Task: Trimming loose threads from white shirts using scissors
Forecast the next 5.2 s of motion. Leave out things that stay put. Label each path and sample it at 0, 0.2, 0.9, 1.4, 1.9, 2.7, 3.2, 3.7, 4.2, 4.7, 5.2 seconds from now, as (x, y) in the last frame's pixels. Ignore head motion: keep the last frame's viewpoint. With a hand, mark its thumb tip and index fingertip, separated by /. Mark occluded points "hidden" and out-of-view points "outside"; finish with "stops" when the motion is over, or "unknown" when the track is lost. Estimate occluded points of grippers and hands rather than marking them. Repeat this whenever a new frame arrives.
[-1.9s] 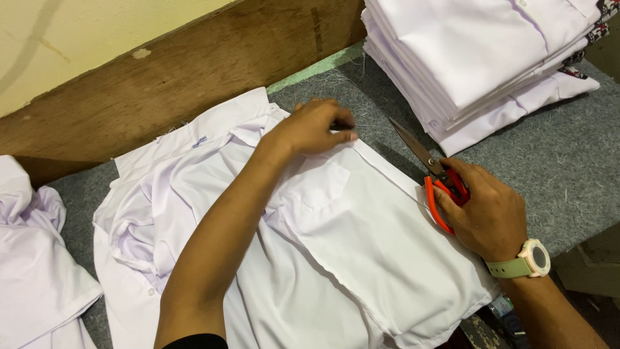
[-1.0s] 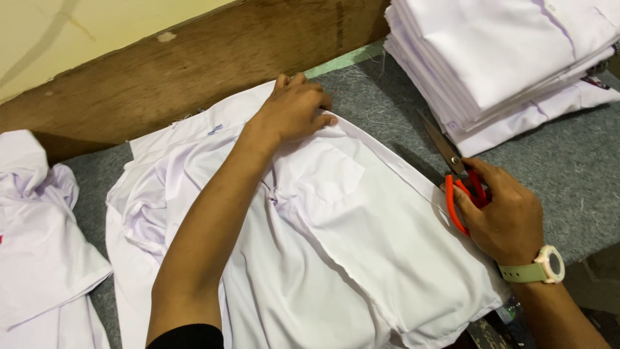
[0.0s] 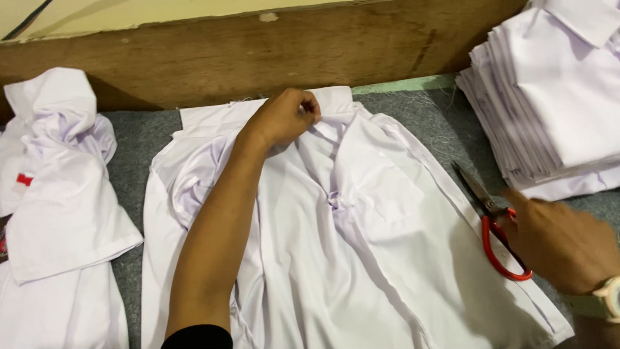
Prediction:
red-handled scissors: (495, 214) (495, 214) (495, 214) (495, 214) (495, 214) (495, 214) (495, 214) (490, 215) (479, 181) (310, 152) (326, 141)
white short-sleeved shirt: (310, 233) (305, 230) (296, 219) (296, 229) (303, 232) (288, 238) (287, 240) (285, 228) (278, 225) (273, 214) (276, 208)
left hand: (315, 115)/(316, 119) (294, 101)/(292, 92) (245, 75)/(244, 71) (350, 114)/(370, 80) (364, 130)/(372, 126) (346, 111)/(340, 106) (328, 134)/(327, 131) (330, 155)/(322, 130) (322, 160)/(313, 139) (311, 160)/(301, 129) (305, 160)/(305, 143)
right hand: (491, 212)/(504, 197) (447, 154)/(445, 133) (401, 126)/(401, 124) (402, 127)/(397, 127) (432, 196)/(446, 197) (390, 332)/(384, 311) (464, 278)/(456, 245) (499, 241)/(513, 214) (466, 188)/(472, 132) (398, 185)/(360, 193) (405, 184)/(368, 199)

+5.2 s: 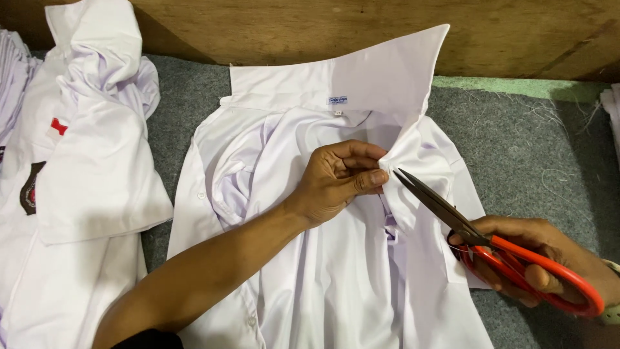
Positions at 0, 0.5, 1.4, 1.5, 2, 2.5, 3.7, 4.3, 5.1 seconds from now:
red-handled scissors: hidden hidden hidden hidden hidden hidden (534, 312) (528, 300) (533, 300)
white short-sleeved shirt: (329, 228) (326, 231) (328, 235) stops
left hand: (380, 178)/(383, 154) (378, 182)/(381, 162) (379, 184)/(382, 163) (379, 184)/(381, 163) (379, 181)/(380, 161) (380, 181)/(380, 161) (388, 187)/(386, 171) (392, 194)/(391, 169) (390, 191)/(388, 166)
right hand: (533, 271)/(448, 245) (537, 279)/(450, 249) (530, 279)/(447, 245) (527, 278)/(446, 246) (523, 252)/(445, 250) (510, 258)/(445, 256) (484, 264)/(484, 217) (491, 245)/(496, 206) (488, 241)/(491, 207)

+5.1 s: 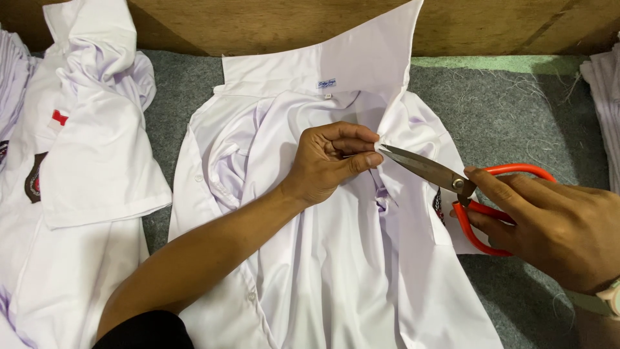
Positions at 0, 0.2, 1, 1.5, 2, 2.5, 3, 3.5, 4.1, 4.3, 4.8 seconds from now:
red-handled scissors: (468, 190) (468, 191) (524, 139) (531, 135) (532, 136) (531, 134) (532, 134) (536, 132) (558, 264) (541, 281) (534, 277)
white short-sleeved shirt: (322, 211) (322, 212) (320, 211) (320, 212) (329, 209) (348, 219) (351, 226) (340, 217) (337, 205) stops
left hand: (376, 162)/(374, 139) (376, 162)/(374, 140) (371, 152)/(377, 137) (368, 148)/(367, 119) (419, 213)/(388, 138) (490, 243)/(496, 214) (495, 224)/(506, 204) (478, 207)/(476, 207) (471, 197)/(469, 203) stops
right hand: (473, 208)/(473, 173) (473, 209)/(473, 174) (501, 168)/(528, 132) (523, 157)/(542, 128) (524, 157)/(537, 130) (525, 153)/(540, 129) (528, 150)/(541, 134) (531, 154)/(546, 129) (563, 295)/(566, 252) (544, 319)/(549, 273) (533, 312)/(547, 274)

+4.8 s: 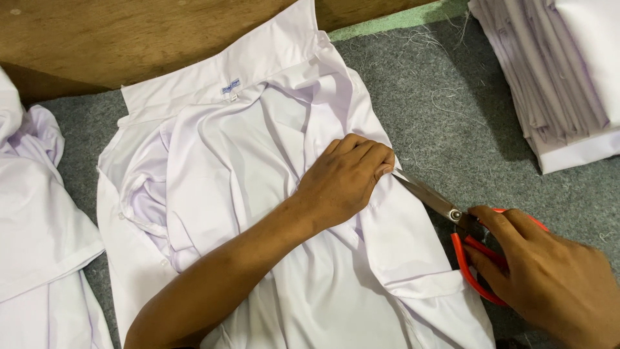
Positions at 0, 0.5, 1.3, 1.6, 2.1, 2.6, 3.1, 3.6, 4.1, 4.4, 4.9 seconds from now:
red-handled scissors: (464, 222) (467, 225) (455, 218) (454, 217) (450, 216) (493, 210) (537, 222) (515, 205) (511, 227) stops
white short-sleeved shirt: (268, 208) (269, 210) (269, 211) (270, 211) (271, 213) (269, 214) (273, 218) (273, 218) (273, 218) (280, 229) (288, 229)
left hand: (381, 164)/(380, 173) (385, 176)/(387, 174) (391, 170)/(392, 169) (391, 170)/(393, 169) (389, 171)/(393, 169) (392, 142)/(392, 148) (419, 129)/(493, 91) (305, 150)/(311, 145) (149, 149)/(139, 131) (143, 147)/(143, 150) (138, 140)/(137, 144)
right hand: (468, 255)/(475, 216) (472, 256)/(480, 213) (461, 246)/(469, 206) (458, 245)/(467, 205) (454, 243)/(463, 206) (495, 240)/(508, 200) (538, 247)/(545, 214) (525, 227)/(534, 194) (369, 224)/(381, 158) (419, 184)/(413, 167) (460, 238)/(462, 215)

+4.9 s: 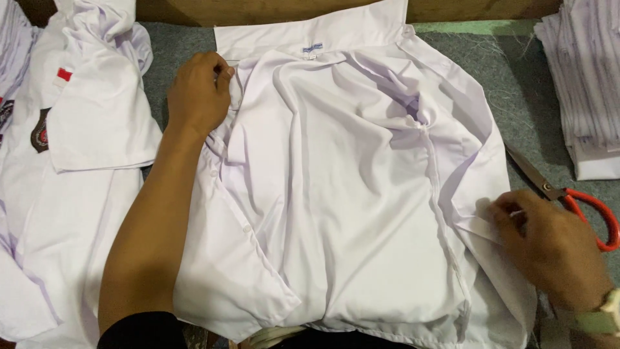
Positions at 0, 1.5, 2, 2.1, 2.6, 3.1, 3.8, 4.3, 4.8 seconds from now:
white short-sleeved shirt: (334, 184) (324, 179) (332, 168) (331, 177) (342, 178) (326, 176) (319, 160) (317, 169) (297, 172)
left hand: (227, 71)/(223, 75) (387, 114)/(406, 105) (367, 95)/(377, 80) (369, 89)/(378, 73) (370, 75)/(352, 82) outside/(373, 6) (369, 16)/outside (376, 87)/(362, 4) (422, 136)/(436, 107)
right hand: (497, 218)/(502, 199) (445, 24)/outside (459, 18)/(458, 9) unknown

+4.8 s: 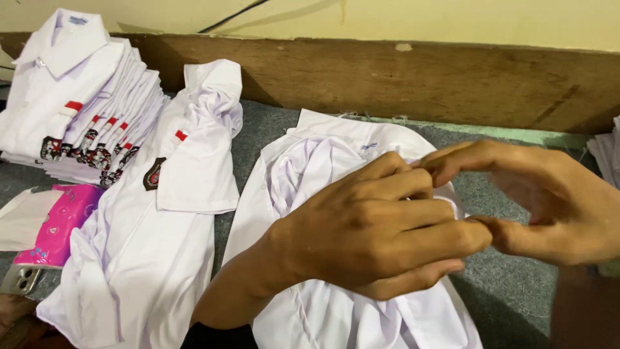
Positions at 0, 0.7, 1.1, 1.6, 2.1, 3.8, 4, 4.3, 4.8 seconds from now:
white short-sleeved shirt: (349, 252) (356, 234) (365, 234) (364, 231) (357, 233) (346, 229) (344, 229) (348, 231) (353, 231)
left hand: (459, 254)/(472, 237) (413, 204)/(410, 178) (417, 214)/(413, 196) (413, 192)/(415, 181) (417, 221)/(417, 223) unknown
right hand: (472, 222)/(434, 179) (493, 204)/(487, 193) (470, 196)/(460, 169) (487, 196)/(490, 199) (451, 207)/(460, 194) (470, 169)/(445, 169) (470, 169)/(447, 166) (469, 167)/(454, 162) (462, 168)/(457, 156)

